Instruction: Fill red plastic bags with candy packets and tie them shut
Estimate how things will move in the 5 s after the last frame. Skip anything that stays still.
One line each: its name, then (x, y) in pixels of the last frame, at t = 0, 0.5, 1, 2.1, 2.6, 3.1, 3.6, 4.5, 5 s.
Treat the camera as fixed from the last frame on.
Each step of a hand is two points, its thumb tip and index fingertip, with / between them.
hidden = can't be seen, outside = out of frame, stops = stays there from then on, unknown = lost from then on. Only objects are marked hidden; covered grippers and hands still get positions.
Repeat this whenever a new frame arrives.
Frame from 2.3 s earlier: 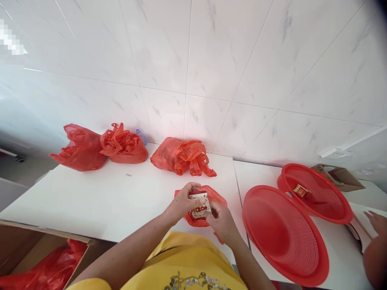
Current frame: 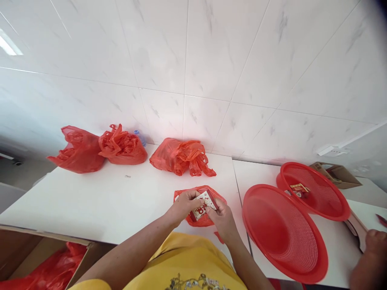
white and red candy packet: (204, 205) (203, 207) (199, 210) (197, 207) (197, 208) (197, 210) (198, 206) (208, 200) (204, 207)
left hand: (207, 200)/(202, 203) (207, 202)/(203, 202) (206, 201)/(203, 203) (202, 201)/(201, 202) (204, 200)/(202, 201) (206, 208)/(201, 201) (205, 206)/(204, 203) (205, 206)/(201, 205) (201, 207)/(197, 205)
right hand: (206, 207)/(204, 205) (205, 208)/(203, 207) (205, 207)/(205, 212) (198, 216)/(194, 210) (197, 216)/(194, 215) (197, 218)/(195, 218) (198, 213)/(196, 215) (210, 200)/(207, 199) (210, 200)/(206, 199)

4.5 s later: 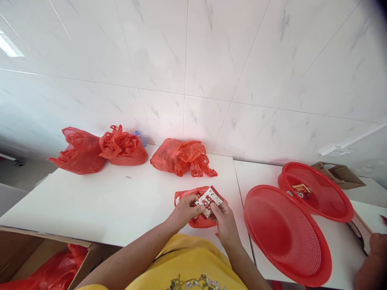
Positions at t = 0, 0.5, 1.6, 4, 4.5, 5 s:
white and red candy packet: (209, 201) (205, 208) (203, 209) (207, 209) (207, 211) (204, 212)
right hand: (212, 202)/(208, 201) (212, 202)/(208, 200) (206, 208)/(202, 207) (209, 206)/(205, 204) (208, 206)/(205, 207) (205, 213)/(203, 211)

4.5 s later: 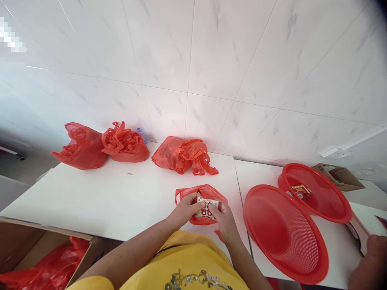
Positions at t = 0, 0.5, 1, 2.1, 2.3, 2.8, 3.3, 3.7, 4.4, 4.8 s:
white and red candy packet: (207, 208) (205, 208) (200, 218) (210, 200) stops
left hand: (207, 203)/(203, 204) (205, 200)/(198, 204) (202, 213)/(197, 214) (181, 198)/(177, 195) (183, 198)/(173, 194) (182, 203)/(180, 199) (180, 202)/(179, 198) (179, 201)/(177, 197) (181, 199)/(180, 196) (182, 199)/(180, 195)
right hand: (209, 203)/(205, 204) (206, 210)/(203, 208) (198, 224)/(196, 221) (207, 210)/(206, 207) (198, 214)/(194, 208) (202, 213)/(199, 210) (193, 208)/(189, 206) (199, 205)/(197, 204) (198, 199)/(194, 197) (204, 204)/(201, 200)

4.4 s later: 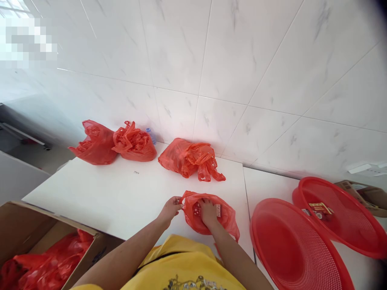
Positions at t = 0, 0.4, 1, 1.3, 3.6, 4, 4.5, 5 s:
red plastic bag: (209, 214) (208, 218) (208, 217) (208, 213) (206, 226) (205, 222) (201, 223) (202, 221)
left hand: (184, 205)/(184, 201) (185, 205)/(184, 200) (187, 202)/(186, 201) (181, 191)/(177, 192) (212, 219)/(208, 214) (206, 203)/(216, 218) (206, 206)/(213, 209) (202, 207)/(209, 206)
right hand: (202, 205)/(198, 203) (208, 212)/(205, 207) unknown

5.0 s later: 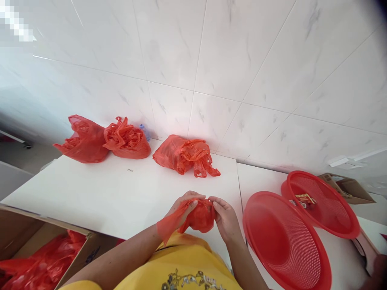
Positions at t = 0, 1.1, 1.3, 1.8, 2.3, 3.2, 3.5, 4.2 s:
red plastic bag: (198, 215) (193, 220) (188, 224) (139, 188) (115, 181) stops
red plastic bag: hidden hidden hidden hidden hidden hidden (207, 173) (213, 179)
left hand: (199, 202)/(205, 200) (189, 238)/(194, 207) (182, 225)/(182, 223) (132, 192)/(132, 186) (158, 203)/(160, 186) (192, 180)/(197, 175) (190, 177)/(195, 169) (192, 175)/(196, 163)
right hand: (213, 202)/(209, 198) (190, 227)/(191, 220) (188, 229)/(185, 223) (205, 203)/(204, 200) (199, 184)/(199, 173) unknown

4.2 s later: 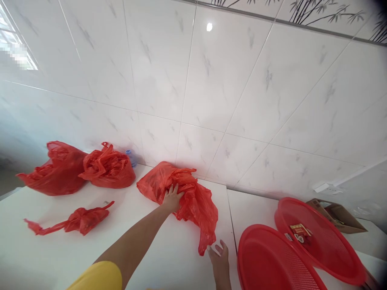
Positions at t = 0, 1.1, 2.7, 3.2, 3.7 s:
red plastic bag: (202, 212) (197, 253) (192, 278) (183, 266) (188, 261)
left hand: (179, 207)/(184, 192) (171, 231)/(176, 229) (190, 284)/(196, 289) outside (168, 254)/(172, 232)

